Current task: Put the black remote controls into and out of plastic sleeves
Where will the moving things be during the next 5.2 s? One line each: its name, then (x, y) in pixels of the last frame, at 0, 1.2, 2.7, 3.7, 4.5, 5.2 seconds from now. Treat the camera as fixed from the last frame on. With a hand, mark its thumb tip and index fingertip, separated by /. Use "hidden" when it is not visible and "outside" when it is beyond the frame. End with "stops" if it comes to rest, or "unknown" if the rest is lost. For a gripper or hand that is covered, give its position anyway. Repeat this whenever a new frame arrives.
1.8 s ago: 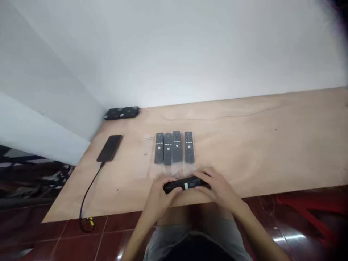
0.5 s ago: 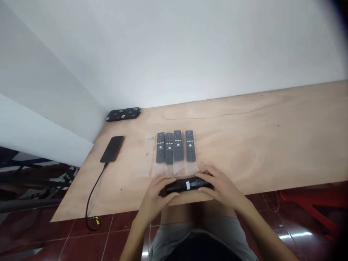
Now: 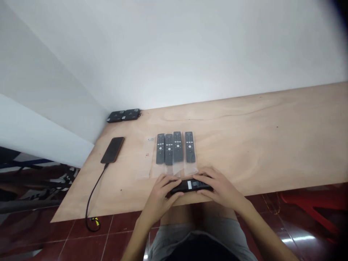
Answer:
black remote control: (189, 186) (204, 186) (191, 183) (184, 185) (167, 190) (199, 177)
clear plastic sleeve with label: (147, 157) (156, 183) (153, 197) (156, 200) (167, 191) (203, 175)
left hand: (180, 191)/(183, 181) (180, 186)/(183, 184) (189, 188)/(195, 173) (187, 189)/(191, 171) (189, 180)/(202, 163) (193, 183)/(199, 167)
right hand: (199, 191)/(192, 178) (209, 191)/(204, 179) (198, 189)/(191, 176) (204, 181)/(199, 169) (197, 180)/(194, 169) (214, 166)/(216, 159)

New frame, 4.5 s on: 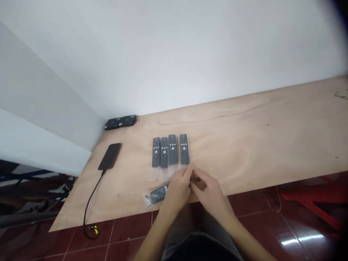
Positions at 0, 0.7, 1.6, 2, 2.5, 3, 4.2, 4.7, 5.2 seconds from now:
black remote control: (162, 192) (194, 178) (227, 178) (209, 157) (192, 147) stops
clear plastic sleeve with label: (162, 193) (198, 175) (227, 178) (209, 157) (193, 151) stops
left hand: (184, 182)/(196, 163) (188, 184)/(193, 168) (198, 186)/(201, 177) (161, 174)/(161, 166) (162, 175)/(162, 165) (165, 175)/(164, 165) (166, 179)/(168, 183) (162, 178)/(166, 182) (148, 171)/(157, 157)
right hand: (191, 181)/(188, 170) (207, 166)/(209, 159) (231, 184)/(227, 175) (212, 166)/(210, 155) (196, 164)/(194, 160) (202, 165)/(198, 162) (191, 179)/(189, 177) stops

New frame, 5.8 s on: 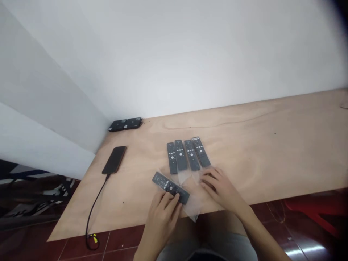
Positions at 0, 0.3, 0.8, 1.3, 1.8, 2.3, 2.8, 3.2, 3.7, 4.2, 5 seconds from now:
black remote control: (171, 188) (173, 188) (173, 194) (172, 195) (172, 197) (175, 197) (192, 193) (217, 190) (191, 198) (170, 189) (167, 160)
clear plastic sleeve: (175, 191) (180, 192) (183, 191) (183, 193) (183, 195) (182, 197) (180, 195) (165, 194) (151, 197) (148, 188) (151, 163)
left hand: (177, 203)/(181, 195) (176, 199)/(185, 188) (181, 197)/(184, 188) (182, 198)/(183, 186) (181, 200)/(182, 188) (185, 202)/(187, 191) (175, 201)/(176, 189) (159, 200)/(159, 184) (147, 192)/(153, 187) (152, 203)/(154, 199) (154, 177)/(156, 171)
right hand: (205, 183)/(201, 182) (214, 185)/(209, 185) (206, 192)/(204, 190) (204, 193)/(202, 199) (201, 192)/(196, 199) (193, 197)/(192, 194) (211, 188)/(210, 186) (234, 187)/(229, 181) (208, 202)/(199, 196) (178, 210)/(172, 210) (171, 180)/(168, 175)

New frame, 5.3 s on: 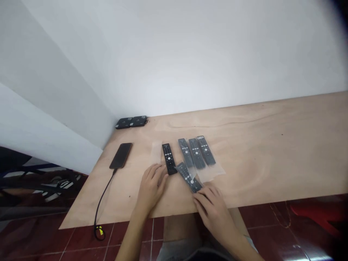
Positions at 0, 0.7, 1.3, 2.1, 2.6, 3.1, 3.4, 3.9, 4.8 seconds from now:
black remote control: (190, 180) (197, 194) (186, 194) (190, 195) (189, 195) (197, 195) (222, 190) (209, 189) (189, 191)
clear plastic sleeve: (192, 183) (198, 194) (197, 191) (198, 193) (198, 192) (197, 195) (182, 195) (161, 197) (160, 173)
left hand: (166, 175)/(168, 166) (187, 189)/(189, 178) (181, 199)/(185, 185) (185, 199)/(191, 187) (185, 200)/(191, 188) (183, 201)/(189, 188) (170, 201)/(173, 194) (146, 194)/(151, 194) (156, 157)/(163, 154)
right hand: (198, 200)/(193, 199) (212, 201)/(202, 201) (223, 191)/(218, 188) (211, 190)/(209, 195) (210, 189)/(205, 191) (215, 190)/(213, 189) (241, 185)/(239, 179) (223, 193)/(223, 192) (200, 202)/(191, 194)

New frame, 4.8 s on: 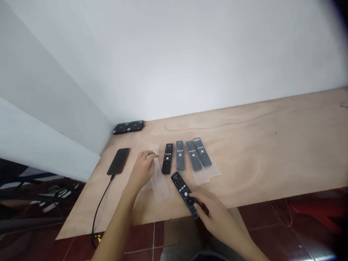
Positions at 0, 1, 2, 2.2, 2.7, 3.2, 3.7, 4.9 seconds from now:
black remote control: (185, 194) (183, 196) (175, 182) (175, 177) (176, 166) (175, 160) stops
clear plastic sleeve: (157, 178) (154, 157) (151, 168) stops
black remote control: (181, 155) (181, 155) (180, 150) (183, 152) (184, 156) (184, 156) (191, 178) (188, 196)
clear plastic sleeve: (181, 161) (181, 161) (180, 153) (184, 155) (185, 160) (185, 159) (194, 183) (195, 194)
left hand: (153, 162)/(160, 159) (162, 167)/(169, 162) (178, 202)/(177, 179) (178, 193)/(176, 174) (180, 184)/(178, 165) (174, 176)/(177, 168) (172, 188)/(186, 178) (176, 207)/(182, 194)
right hand: (198, 204)/(188, 197) (192, 223)/(184, 199) (181, 169)/(175, 162) (187, 171)/(182, 166) (186, 184)/(183, 174) (183, 174)/(182, 175) (203, 201)/(198, 205) (214, 190)/(213, 192)

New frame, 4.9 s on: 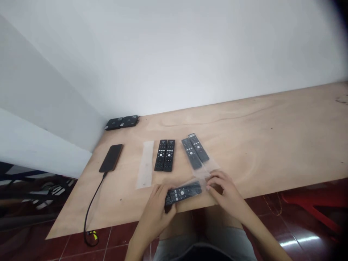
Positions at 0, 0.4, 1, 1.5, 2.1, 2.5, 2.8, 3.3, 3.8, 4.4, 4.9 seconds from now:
black remote control: (183, 194) (181, 192) (181, 195) (178, 193) (182, 196) (210, 182) (197, 167) (182, 158) (179, 155) stops
clear plastic sleeve: (189, 191) (188, 189) (188, 192) (187, 189) (187, 194) (176, 196) (168, 198) (179, 184) (182, 184) (185, 192) (188, 193)
left hand: (170, 203)/(177, 190) (174, 199)/(176, 189) (173, 201)/(176, 189) (171, 200)/(173, 188) (173, 204)/(175, 192) (159, 206)/(161, 203) (156, 207)/(148, 223) (173, 186)/(172, 189) (176, 181)/(176, 179) (170, 192)/(168, 188) (170, 195)/(166, 198)
right hand: (209, 186)/(208, 188) (207, 184)/(206, 190) (202, 187)/(204, 190) (207, 184)/(206, 185) (200, 190)/(200, 189) (228, 174)/(225, 166) (209, 170)/(210, 167) (187, 166)/(187, 167) (184, 170)/(180, 165) (200, 184)/(198, 184) (215, 188)/(211, 178)

